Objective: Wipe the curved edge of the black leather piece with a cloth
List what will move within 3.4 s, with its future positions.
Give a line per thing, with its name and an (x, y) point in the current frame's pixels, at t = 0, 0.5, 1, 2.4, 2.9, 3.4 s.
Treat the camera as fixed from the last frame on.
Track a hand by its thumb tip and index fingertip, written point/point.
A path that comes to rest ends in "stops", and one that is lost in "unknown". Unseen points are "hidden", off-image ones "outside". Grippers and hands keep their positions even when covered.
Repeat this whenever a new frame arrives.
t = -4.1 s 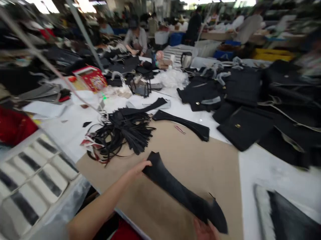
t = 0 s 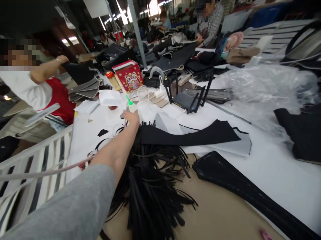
squeeze bottle with green nozzle: (132, 108) (133, 105) (226, 215) outside outside hidden
left hand: (137, 107)/(131, 106) (141, 102)/(136, 102) (232, 228)/(214, 191) outside outside unknown

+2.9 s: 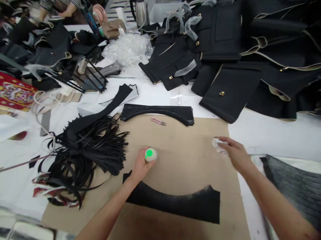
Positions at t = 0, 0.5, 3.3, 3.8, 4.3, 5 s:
squeeze bottle with green nozzle: (150, 155) (154, 173) (148, 167) (145, 160) stops
small white cloth: (219, 145) (184, 200) outside outside (127, 217) (126, 215)
left hand: (153, 159)/(150, 149) (148, 181)/(157, 169) (150, 190)/(144, 178) (127, 206)/(130, 203) (122, 215)/(125, 213) (123, 213)/(126, 212)
right hand: (209, 146)/(207, 144) (184, 196)/(181, 183) outside (233, 237)/(240, 229) (126, 217)/(123, 217) (127, 215)/(123, 215)

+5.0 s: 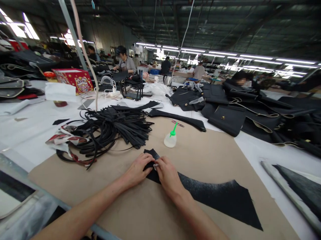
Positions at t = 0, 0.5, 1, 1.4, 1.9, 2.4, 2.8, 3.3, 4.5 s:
small white cloth: (156, 165) (177, 181) (211, 197) (199, 189) (208, 197) (217, 199) (223, 197) (153, 157) (160, 167)
left hand: (150, 167)/(156, 163) (152, 166)/(157, 163) (155, 168)/(159, 165) (156, 169)/(159, 166) (156, 170)/(159, 166) (157, 171)/(162, 168) (155, 169)/(160, 169) (148, 162)/(152, 163) (146, 162)/(150, 157)
right hand: (158, 165)/(153, 166) (181, 182)/(174, 180) (213, 197)/(205, 193) (206, 196)/(197, 192) (220, 205)/(208, 198) (232, 208)/(216, 199) (237, 204)/(224, 194) (155, 162)/(149, 160) (165, 170)/(157, 170)

